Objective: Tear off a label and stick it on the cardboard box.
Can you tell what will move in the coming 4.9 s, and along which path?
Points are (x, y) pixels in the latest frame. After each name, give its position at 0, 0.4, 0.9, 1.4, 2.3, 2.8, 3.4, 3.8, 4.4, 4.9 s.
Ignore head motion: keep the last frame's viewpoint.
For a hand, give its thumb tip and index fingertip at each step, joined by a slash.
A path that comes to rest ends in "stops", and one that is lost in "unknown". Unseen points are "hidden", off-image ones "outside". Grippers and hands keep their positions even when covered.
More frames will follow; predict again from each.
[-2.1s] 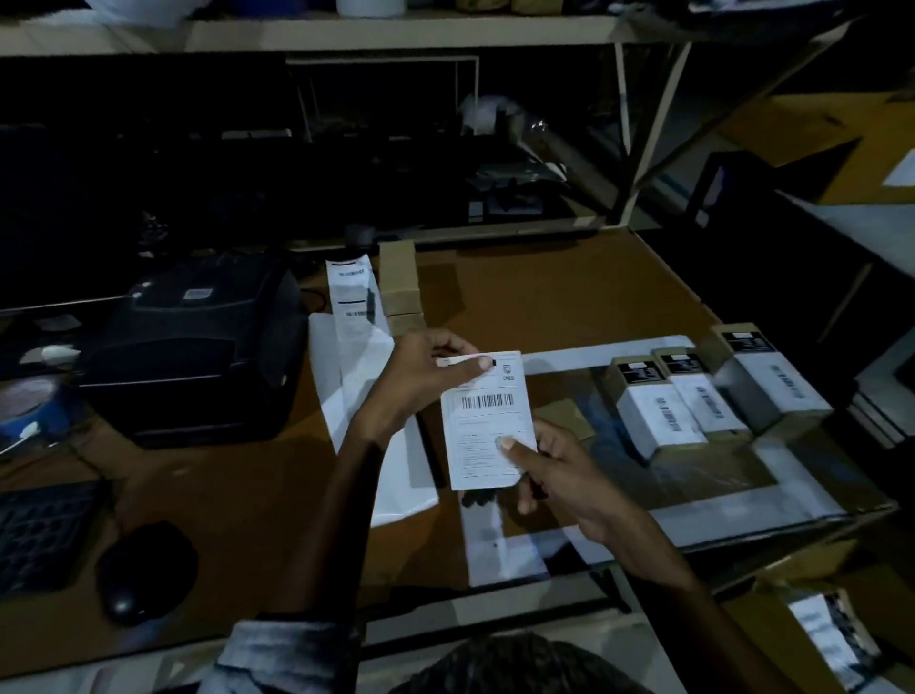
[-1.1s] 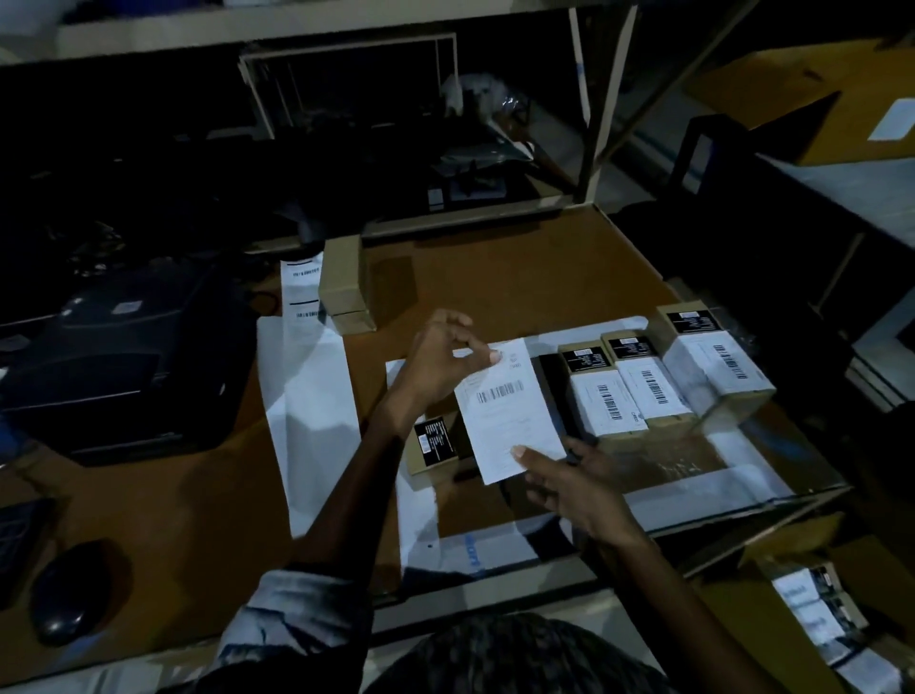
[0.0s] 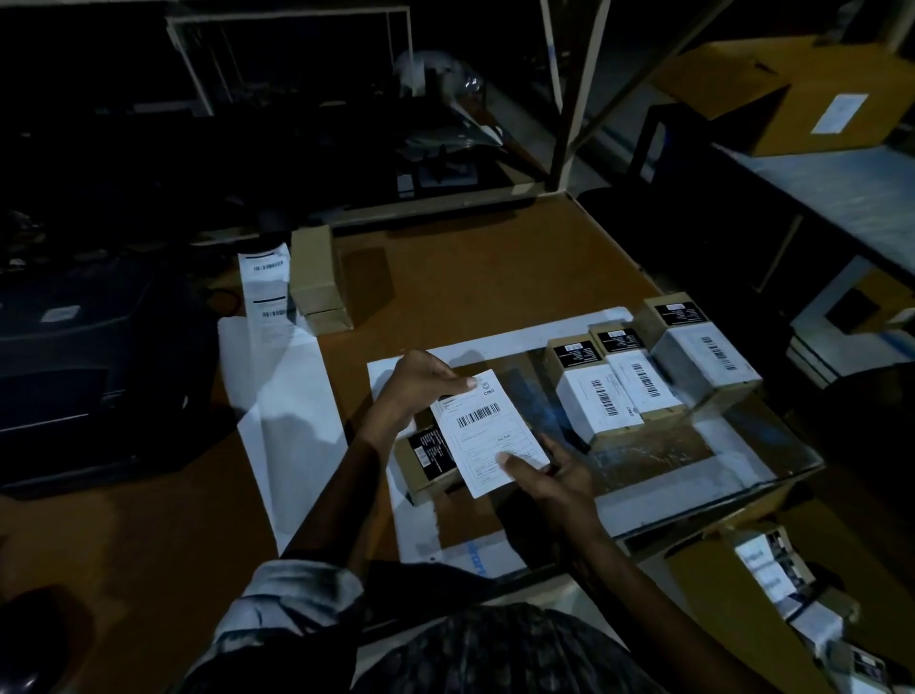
left hand: (475, 386)/(468, 391) (476, 388)/(465, 394) (474, 393)/(466, 395) (476, 394)/(467, 396) (474, 399)/(464, 399) (474, 403)/(465, 401) (478, 402)/(451, 375) (454, 421)/(400, 390) (438, 424)/(405, 398) (438, 423)/(407, 398)
right hand: (503, 463)/(511, 441) (508, 460)/(515, 444) (506, 461)/(516, 441) (509, 464)/(517, 439) (508, 468)/(520, 438) (508, 469)/(518, 440) (503, 467)/(512, 459) (520, 452)/(521, 455) (463, 445)/(465, 402) (481, 433)/(492, 388)

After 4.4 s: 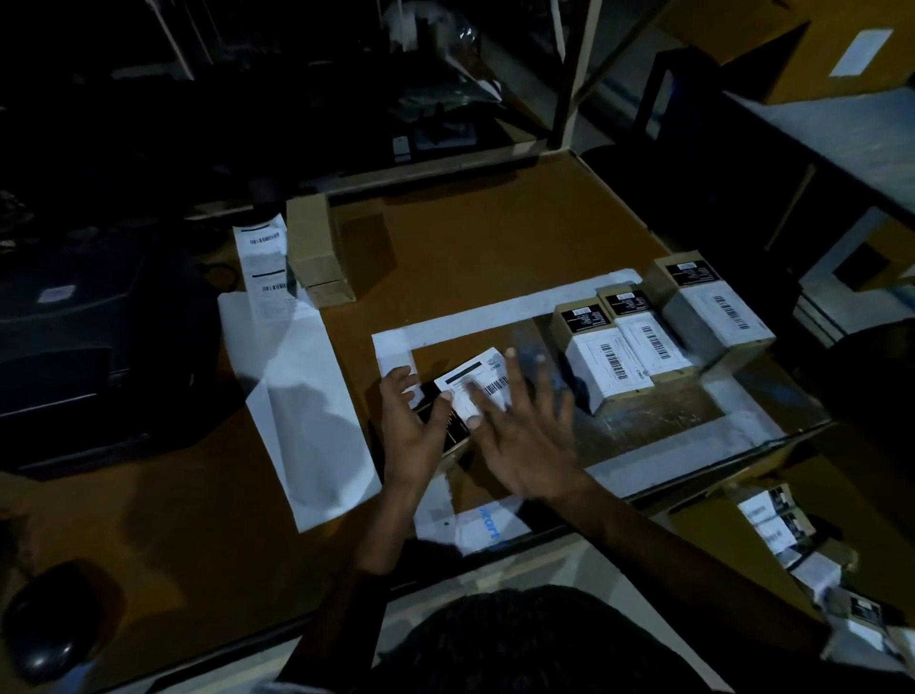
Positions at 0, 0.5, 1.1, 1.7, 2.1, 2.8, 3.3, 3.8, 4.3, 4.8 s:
white barcode shipping label: (490, 402) (489, 407) (494, 408) (502, 417) (499, 421) (499, 423) (505, 417) stops
small cardboard box with black sticker: (469, 409) (469, 410) (472, 409) (476, 398) (472, 403) (471, 413) (474, 414) (474, 415) (489, 402) (492, 406)
left hand: (447, 393)/(412, 369) (446, 393)/(414, 369) (447, 391)/(416, 365) (466, 381)/(462, 370) (464, 378)/(457, 371) (453, 375)/(453, 395) (453, 378)/(454, 399) (448, 374)/(449, 402) (470, 400)/(474, 393) (508, 414)/(472, 397)
right hand: (473, 413)/(473, 370) (491, 401)/(500, 356) (510, 394)/(513, 354) (487, 383)/(464, 369) (495, 383)/(468, 369) (487, 393)/(462, 390) (498, 374)/(481, 373) (521, 361)/(506, 371) (526, 384)/(506, 369) (525, 412)/(510, 375)

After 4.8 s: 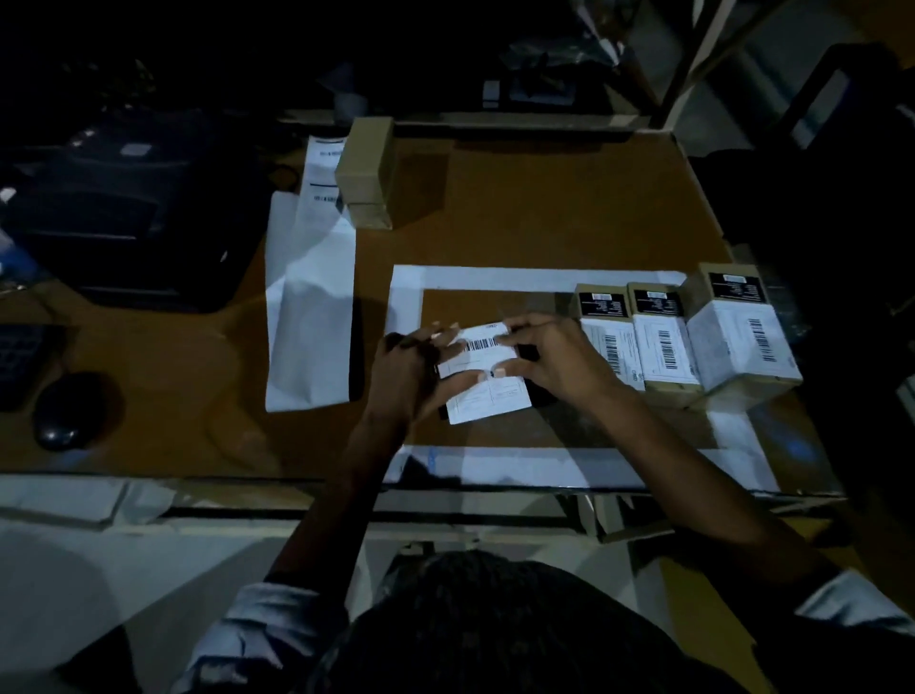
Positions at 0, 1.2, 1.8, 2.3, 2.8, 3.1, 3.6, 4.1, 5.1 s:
white barcode shipping label: (483, 372) (472, 331) (464, 301) (459, 299) (457, 299) (459, 297) (457, 298) (449, 298) (457, 367)
small cardboard box with black sticker: (469, 358) (456, 330) (450, 304) (444, 310) (440, 309) (444, 308) (441, 307) (436, 305) (445, 363)
left hand: (481, 369)/(459, 346) (471, 319)/(458, 313) (468, 313)/(441, 288) (447, 325)/(446, 290) (445, 325)/(438, 288) (442, 325)/(441, 284) (445, 326)/(441, 288) (446, 324)/(442, 290) (437, 385)/(415, 318)
right hand: (501, 374)/(501, 336) (489, 321)/(484, 313) (484, 306)/(492, 276) (452, 345)/(477, 295) (445, 340)/(482, 295) (460, 308)/(483, 279) (453, 314)/(474, 277) (425, 334)/(437, 291) (464, 407)/(488, 345)

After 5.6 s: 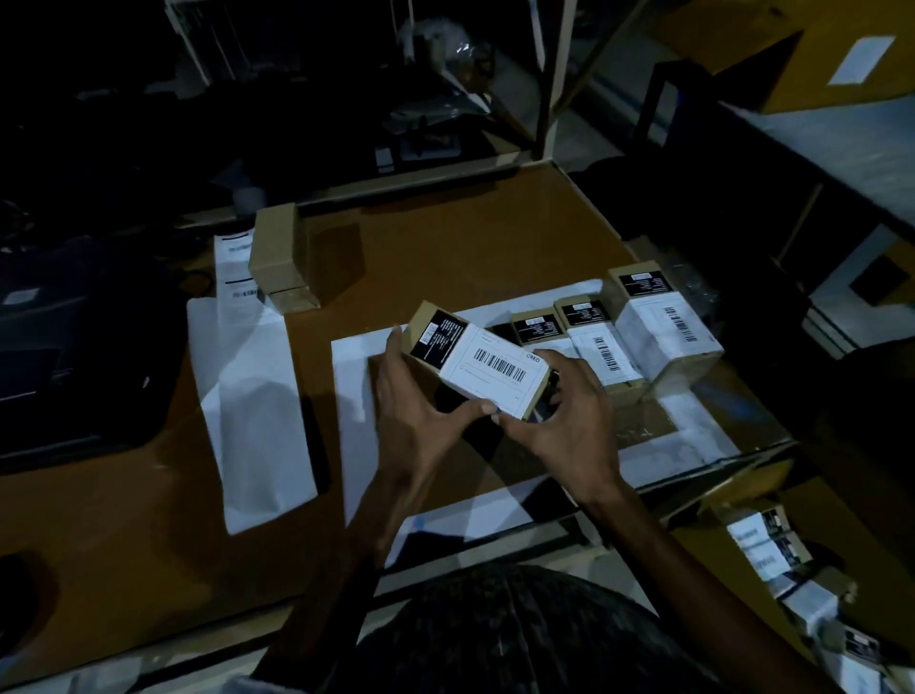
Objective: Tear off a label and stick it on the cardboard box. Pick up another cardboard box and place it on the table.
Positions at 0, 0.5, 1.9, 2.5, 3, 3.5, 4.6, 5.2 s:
white barcode shipping label: (495, 372) (593, 346) (611, 336) stops
small cardboard box with black sticker: (479, 362) (578, 337) (604, 326) stops
small cardboard box with black sticker: (279, 249) (279, 249) (279, 249) (274, 245) (306, 290) (377, 373) (418, 405) (402, 397)
left hand: (489, 402)/(398, 329) (533, 341)/(516, 289) (322, 287)/(305, 271) (300, 262)/(248, 253) (265, 284)/(267, 298) (317, 324)/(345, 358) (425, 413)/(400, 360) (404, 435)/(392, 333)
right hand: (499, 415)/(533, 352) (586, 389)/(645, 342) (430, 348)/(440, 325) (316, 318)/(320, 292) (343, 332)/(347, 259) (404, 410)/(411, 338) (453, 458)/(460, 388) (436, 426)/(420, 363)

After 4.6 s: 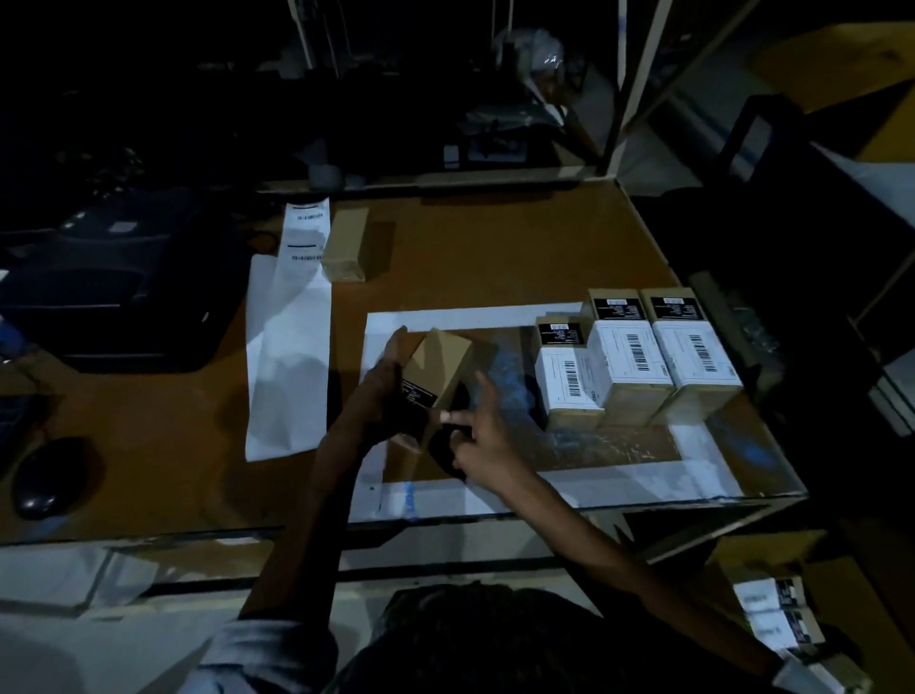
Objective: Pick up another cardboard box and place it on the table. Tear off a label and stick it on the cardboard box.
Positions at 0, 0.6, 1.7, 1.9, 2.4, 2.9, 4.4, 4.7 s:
small cardboard box with black sticker: (430, 381) (416, 370) (399, 362) stops
long white label backing strip: (296, 326) (296, 326) (295, 335) (285, 342) (279, 338) (270, 307) (258, 299) (255, 306)
white barcode shipping label: (303, 263) (303, 263) (303, 263) (303, 263) (303, 275) (309, 237) (299, 234) (297, 238)
left hand: (436, 390)/(423, 337) (412, 405)/(420, 311) (308, 349)/(294, 318) (292, 350)/(281, 322) (266, 317)/(262, 306) (268, 285)/(262, 282) (206, 230)/(214, 241) (220, 227)/(223, 237)
right hand: (453, 435)/(473, 374) (445, 405)/(442, 344) (299, 307)/(319, 303) (284, 311)/(299, 316) (293, 331)/(287, 307) (286, 321)/(282, 286) (287, 325)/(291, 258) (248, 303)/(248, 291)

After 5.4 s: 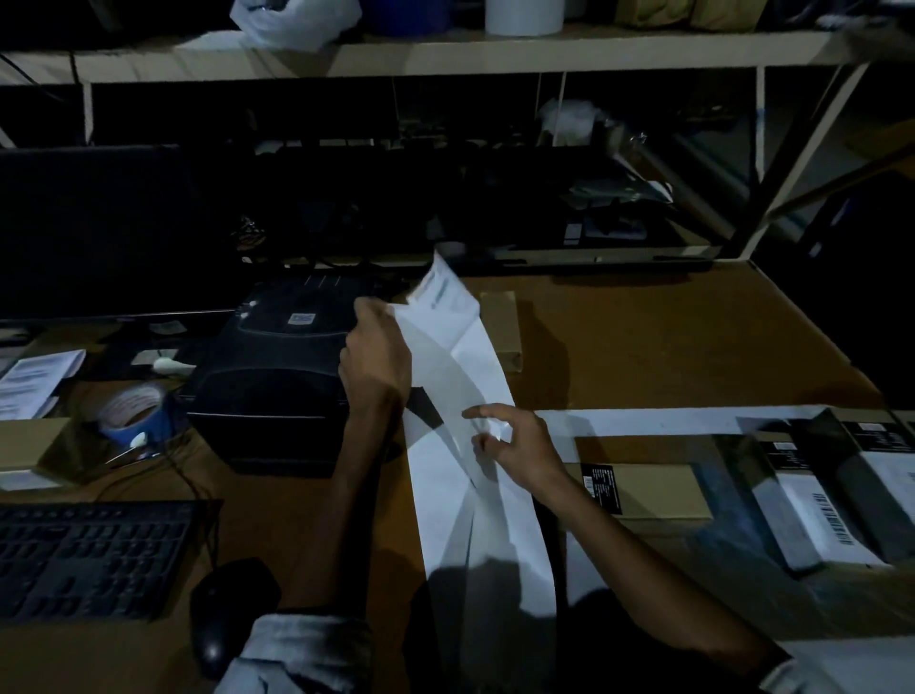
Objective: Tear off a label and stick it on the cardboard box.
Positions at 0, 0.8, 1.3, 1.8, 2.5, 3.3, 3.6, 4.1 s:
long white label backing strip: (472, 436) (470, 460) (479, 492) stops
white barcode shipping label: (433, 321) (382, 289) (505, 336) (594, 329) (699, 498) (667, 514) (657, 502) (670, 506)
left hand: (380, 311)/(387, 316) (337, 285)/(330, 289) (467, 361)/(467, 362) (599, 424)/(599, 401) (686, 427)/(672, 434) unknown
right hand: (478, 434)/(465, 413) (474, 425)/(483, 406) (527, 340)/(484, 355) (616, 391)/(606, 379) (719, 529)/(718, 527) (668, 546)/(679, 531) (676, 542)/(708, 517) (682, 536)/(700, 520)

